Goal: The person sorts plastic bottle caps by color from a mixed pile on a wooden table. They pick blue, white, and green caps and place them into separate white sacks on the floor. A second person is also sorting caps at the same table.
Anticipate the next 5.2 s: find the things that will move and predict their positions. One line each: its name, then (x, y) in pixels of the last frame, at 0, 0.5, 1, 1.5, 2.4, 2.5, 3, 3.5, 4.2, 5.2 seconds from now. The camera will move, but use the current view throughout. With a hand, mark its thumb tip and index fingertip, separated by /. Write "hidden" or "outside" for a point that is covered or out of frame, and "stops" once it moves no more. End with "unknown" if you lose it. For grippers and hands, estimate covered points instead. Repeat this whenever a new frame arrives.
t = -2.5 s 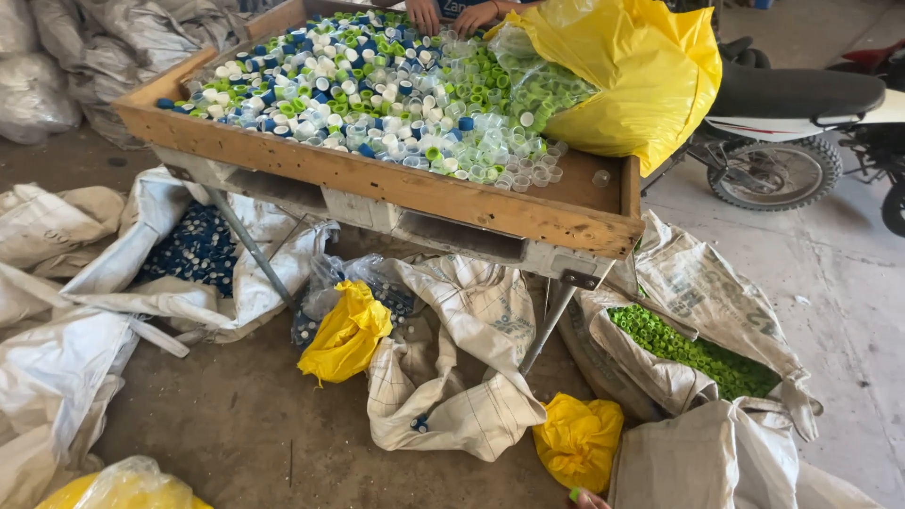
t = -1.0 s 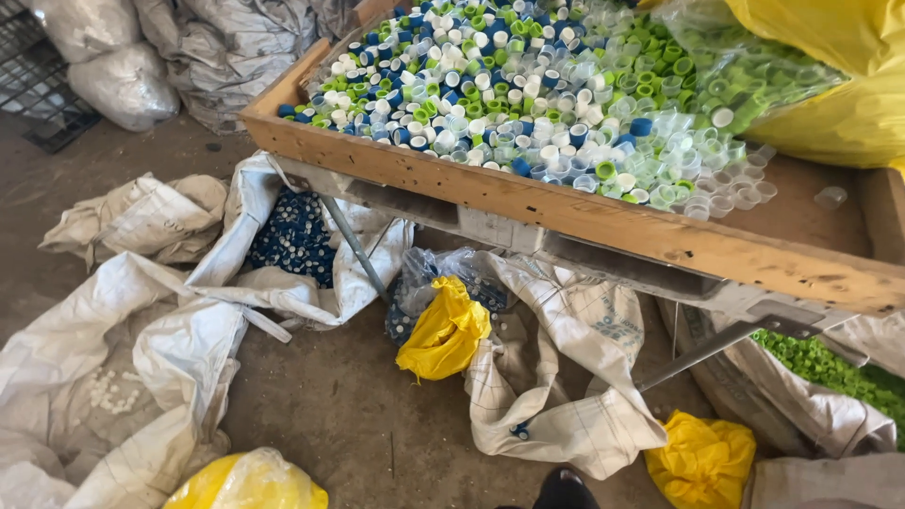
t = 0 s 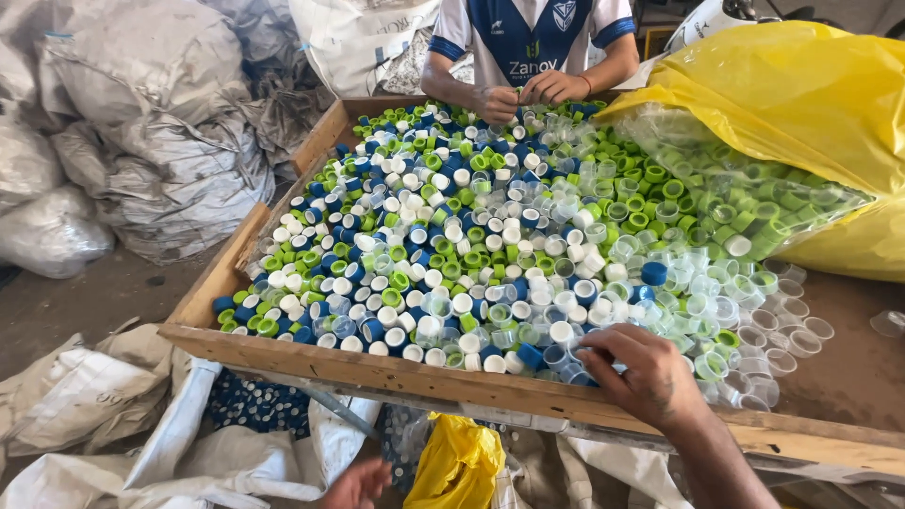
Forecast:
left hand: (367, 490)/(379, 446) (377, 248)/(392, 233) (403, 270)/(421, 254) (408, 278)/(425, 259) (405, 299)/(429, 280) (405, 299)/(429, 280) (405, 297)/(426, 278) (401, 306)/(430, 287) (405, 295)/(416, 287) (402, 274)/(423, 249)
right hand: (581, 355)/(581, 347) (600, 326)/(607, 317) (564, 325)/(572, 310) (421, 306)/(415, 264) (442, 300)/(442, 296) (444, 301)/(443, 295) (443, 304)/(442, 293) (448, 305)/(449, 298) (457, 303)/(456, 298) (473, 275)/(466, 236)

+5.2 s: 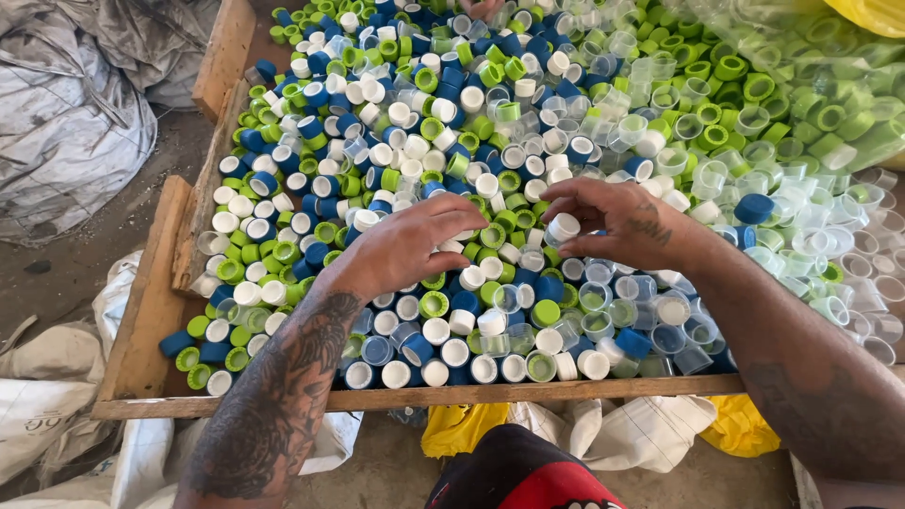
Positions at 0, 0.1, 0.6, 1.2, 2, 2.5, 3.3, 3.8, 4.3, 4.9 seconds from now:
handful of white caps: (563, 228) (562, 227) (563, 251) (555, 213) (522, 277) (533, 271) (528, 271) (542, 218) (595, 183) (572, 214)
left hand: (466, 267)/(490, 227) (468, 266)/(492, 224) (477, 282)/(500, 235) (504, 250)/(518, 211) (480, 286)/(485, 273) (482, 249)/(479, 242) (481, 242)/(503, 216) (543, 236)/(554, 203) (634, 247)/(617, 169) (598, 255)/(570, 169)
right hand: (565, 253)/(540, 195) (565, 252)/(544, 204) (557, 279)/(551, 240) (553, 237)/(558, 199) (532, 282)/(506, 272) (532, 279)/(516, 274) (531, 271)/(508, 265) (530, 209)/(517, 214) (617, 173)/(568, 186) (557, 184)/(520, 183)

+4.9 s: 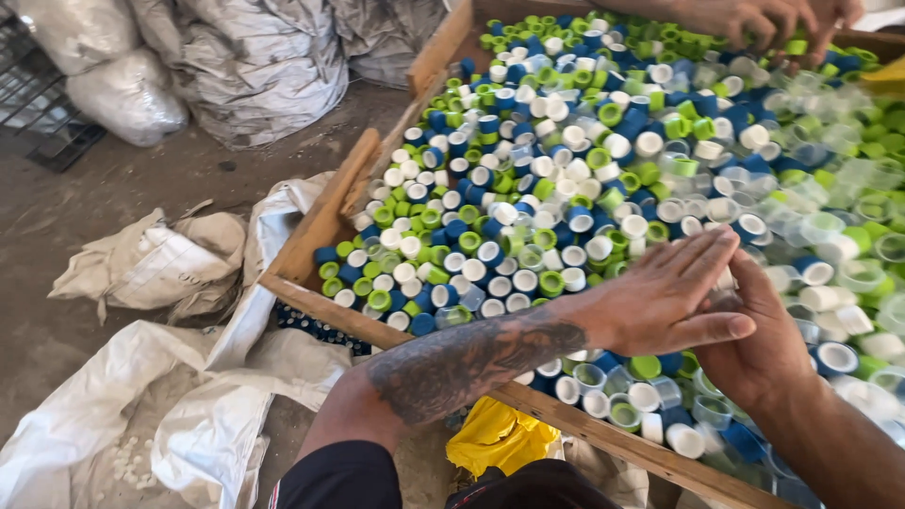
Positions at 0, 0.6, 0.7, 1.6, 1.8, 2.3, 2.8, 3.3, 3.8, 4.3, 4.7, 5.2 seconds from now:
handful of white caps: (724, 276) (762, 270) (745, 276) (742, 277) (744, 277) (759, 275) (767, 265) (718, 293) (706, 278) (705, 270) (702, 280) (707, 291)
handful of white caps: hidden hidden hidden hidden hidden (585, 135) (589, 172) (658, 216) (676, 260) (660, 258) (648, 256) (655, 282)
left hand: (743, 321)/(737, 234) (611, 246)/(627, 188) (598, 264)/(625, 206) (583, 188)/(600, 179) (591, 180)/(591, 171) (600, 193)/(596, 188) (593, 205)/(589, 199) (647, 226)/(638, 230) (671, 269)/(669, 267) (687, 284)/(679, 267) (683, 282)/(662, 272) (684, 310)/(637, 286)
right hand: (722, 241)/(678, 229) (729, 274)/(734, 253) (709, 284)/(716, 260) (709, 284)/(721, 258) (713, 279)/(724, 252) (720, 279)/(732, 250) (759, 260)/(755, 235) (720, 264)/(706, 257) (679, 283)/(686, 244) (685, 280)/(687, 241) (687, 286)/(690, 247) (697, 277)/(689, 247)

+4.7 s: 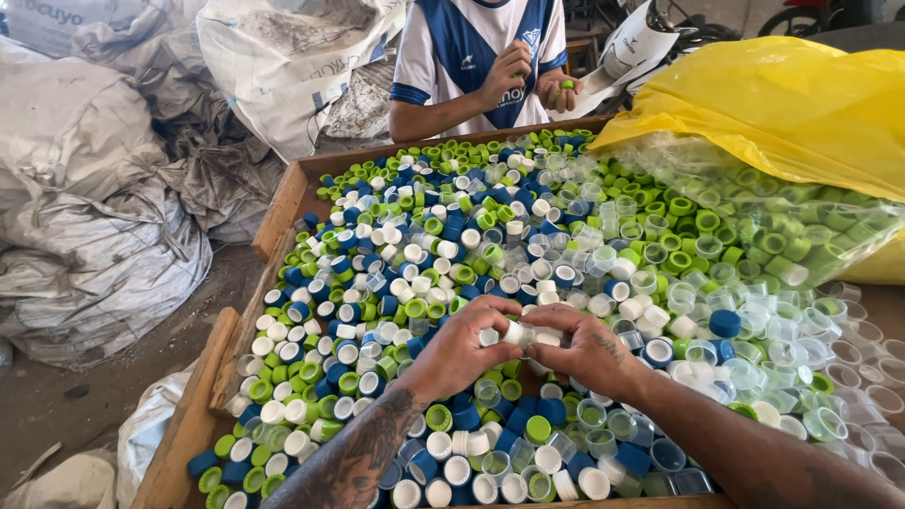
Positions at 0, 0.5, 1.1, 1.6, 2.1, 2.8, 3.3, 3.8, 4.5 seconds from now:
handful of white caps: (540, 336) (545, 345) (573, 301) (543, 323) (553, 360) hidden hidden (512, 296) (505, 320)
handful of white caps: (489, 336) (508, 354) (431, 293) (506, 329) (488, 318) (463, 304) (446, 303) (444, 307) hidden
left hand: (522, 347)/(506, 345) (538, 368)/(496, 364) (450, 302)/(424, 309) (521, 328)/(506, 331) (563, 369)/(567, 340) (479, 306)/(490, 289) (462, 297)/(477, 288) (456, 302)/(467, 296) (459, 328)/(457, 328)
right hand: (531, 346)/(521, 313) (531, 338)/(519, 315) (584, 289)/(571, 272) (552, 305)/(538, 306) (550, 347)/(527, 303) (544, 334)/(536, 291) (536, 342)/(519, 317) (515, 302)/(497, 291) (496, 326)/(507, 318)

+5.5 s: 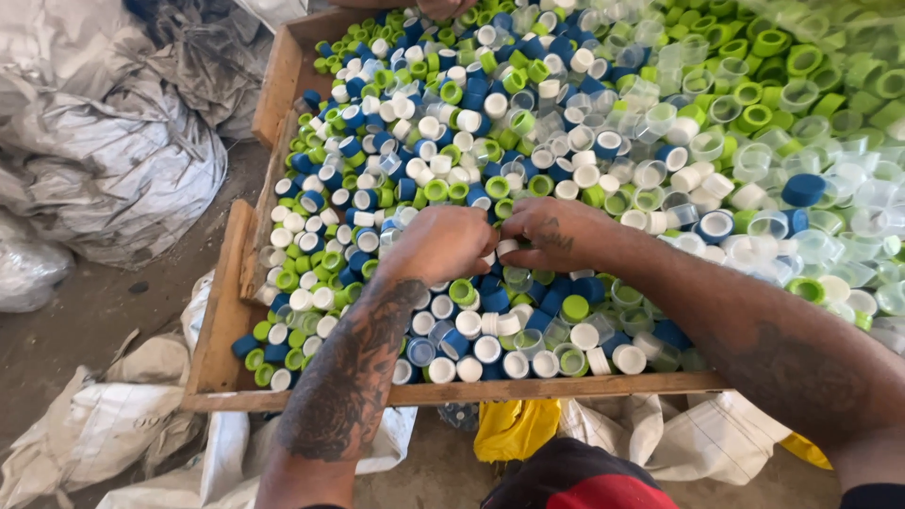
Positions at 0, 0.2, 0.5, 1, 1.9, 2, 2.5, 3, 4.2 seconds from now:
handful of white caps: (509, 249) (547, 186) (615, 155) (582, 171) (538, 206) (534, 216) (532, 218) hidden (562, 195)
handful of white caps: (485, 259) (480, 236) (462, 179) (471, 182) (473, 182) (472, 183) (475, 186) stops
left hand: (493, 278)/(477, 259) (489, 248)/(478, 242) (480, 190)/(466, 184) (483, 194)/(473, 185) (480, 192)/(477, 184) (481, 193)/(478, 185) (480, 196)/(479, 189) stops
right hand: (507, 258)/(501, 244) (524, 197)/(538, 201) (589, 131)/(596, 122) (583, 181)/(576, 168) (532, 210)/(515, 197) (527, 228)/(510, 209) (505, 238)/(506, 229) (523, 236)/(504, 218) (563, 201)/(547, 175)

